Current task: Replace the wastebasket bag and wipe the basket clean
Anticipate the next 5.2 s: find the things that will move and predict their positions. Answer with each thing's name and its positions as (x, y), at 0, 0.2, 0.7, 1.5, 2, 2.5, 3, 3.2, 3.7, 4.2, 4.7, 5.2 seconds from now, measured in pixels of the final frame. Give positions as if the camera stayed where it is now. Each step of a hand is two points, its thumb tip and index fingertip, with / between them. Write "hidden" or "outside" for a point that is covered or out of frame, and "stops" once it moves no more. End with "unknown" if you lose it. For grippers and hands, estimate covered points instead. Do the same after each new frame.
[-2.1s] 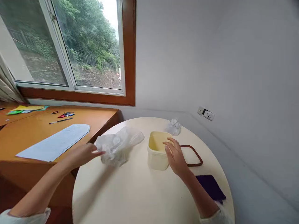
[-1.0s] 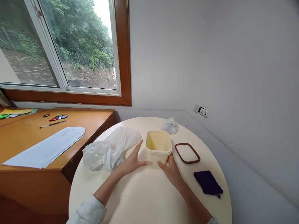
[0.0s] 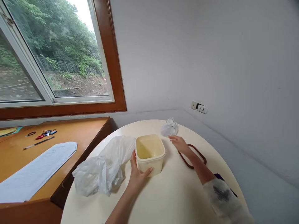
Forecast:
small pale yellow wastebasket: (150, 154) (150, 152) (148, 148) (148, 171) stops
white plastic bag containing crumpled paper: (170, 128) (169, 127) (168, 127) (190, 177) (177, 210) (177, 210) (173, 200) (169, 198) (169, 213) (166, 221) (158, 210) (153, 213)
left hand: (152, 166)/(134, 149) (151, 165)/(135, 149) (149, 162)/(142, 150) (140, 184)/(135, 177) (164, 190)/(165, 192) (159, 198)/(165, 201) (133, 201)/(135, 199) (128, 192)/(130, 189) (130, 191)/(134, 187) (154, 191)/(156, 196) (143, 185)/(136, 196) (145, 188)/(137, 195)
right hand: (172, 142)/(169, 137) (173, 128)/(175, 123) (172, 120)/(173, 121) (192, 153)/(190, 153) (178, 180)/(180, 168) (177, 175)/(175, 174) (183, 172)/(182, 173) (184, 182)/(182, 180) (173, 175)/(177, 180) (170, 178)/(172, 180) (173, 171)/(175, 173) (172, 175)/(167, 167)

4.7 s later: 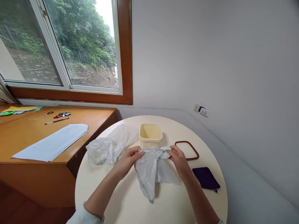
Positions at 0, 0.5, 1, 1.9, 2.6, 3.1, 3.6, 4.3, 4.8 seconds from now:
white plastic bag containing crumpled paper: (153, 169) (149, 170) (154, 177) (153, 166) (168, 152) (163, 155) (162, 155) (157, 155) (149, 151)
left hand: (145, 151)/(138, 159) (146, 154)/(139, 158) (152, 161)/(147, 166) unknown
right hand: (168, 149)/(169, 152) (166, 151)/(164, 147) (168, 153)/(165, 151) (158, 166)/(157, 148) (179, 129)/(174, 130) (199, 124)/(195, 130) (214, 118)/(211, 117) (170, 110)/(166, 108) (155, 143)/(151, 136)

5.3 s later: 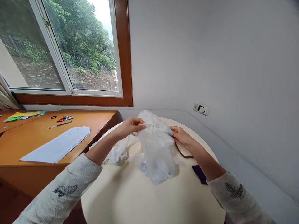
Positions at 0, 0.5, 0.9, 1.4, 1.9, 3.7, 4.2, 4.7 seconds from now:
white plastic bag containing crumpled paper: (156, 150) (151, 155) (153, 149) (156, 149) (160, 157) (153, 119) (150, 122) (152, 125)
left hand: (148, 126)/(145, 129) (144, 122)/(139, 125) (141, 121)/(139, 119) (142, 124)/(142, 121) (143, 158)/(141, 154) (148, 114)/(151, 113) unknown
right hand: (166, 133)/(163, 133) (162, 169)/(164, 159) (179, 146)/(177, 150) (185, 142)/(186, 147) (175, 175)/(176, 159) (160, 113)/(160, 113) (158, 125)/(157, 125) (159, 126)/(158, 128)

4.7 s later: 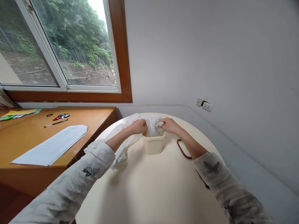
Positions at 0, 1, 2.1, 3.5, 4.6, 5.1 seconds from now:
white plastic bag containing crumpled paper: (151, 124) (151, 130) (153, 118) (141, 137) (158, 124) (152, 142)
left hand: (145, 129)/(147, 130) (143, 124)/(142, 120) (141, 107)/(144, 97) (151, 111)/(149, 111) (128, 110)/(128, 109) (125, 138)/(126, 135)
right hand: (160, 126)/(159, 128) (162, 128)/(161, 125) (156, 112)/(156, 113) (148, 136)/(156, 112) (194, 124)/(188, 120) (193, 139)/(191, 135)

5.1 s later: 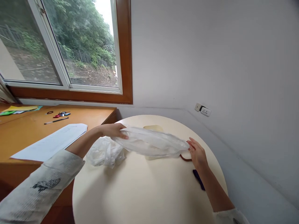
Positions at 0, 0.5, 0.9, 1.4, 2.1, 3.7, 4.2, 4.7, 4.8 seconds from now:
white plastic bag containing crumpled paper: (152, 142) (154, 145) (155, 132) (155, 131) (153, 140) (155, 142) (155, 145) (154, 148) (154, 148)
left hand: (126, 137)/(128, 135) (135, 121)/(135, 121) (140, 113)/(138, 115) (143, 118)/(142, 119) (143, 130)/(142, 130) (156, 156)/(150, 136) (153, 162)/(150, 142) unknown
right hand: (190, 142)/(188, 137) (175, 132)/(174, 134) (174, 118)/(172, 120) (172, 120)/(170, 122) (167, 129)/(167, 131) (154, 154)/(154, 141) (154, 158)/(154, 145) (154, 160)/(155, 149) (154, 161)/(155, 150)

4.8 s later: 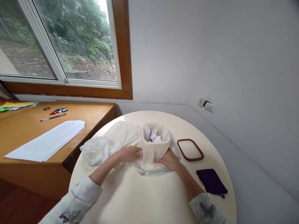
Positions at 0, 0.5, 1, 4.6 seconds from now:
left hand: (144, 155)/(144, 151) (146, 128)/(142, 134) (142, 129)/(138, 135) unknown
right hand: (155, 162)/(156, 150) (156, 162)/(158, 148) (156, 162)/(159, 148) (169, 130)/(163, 126)

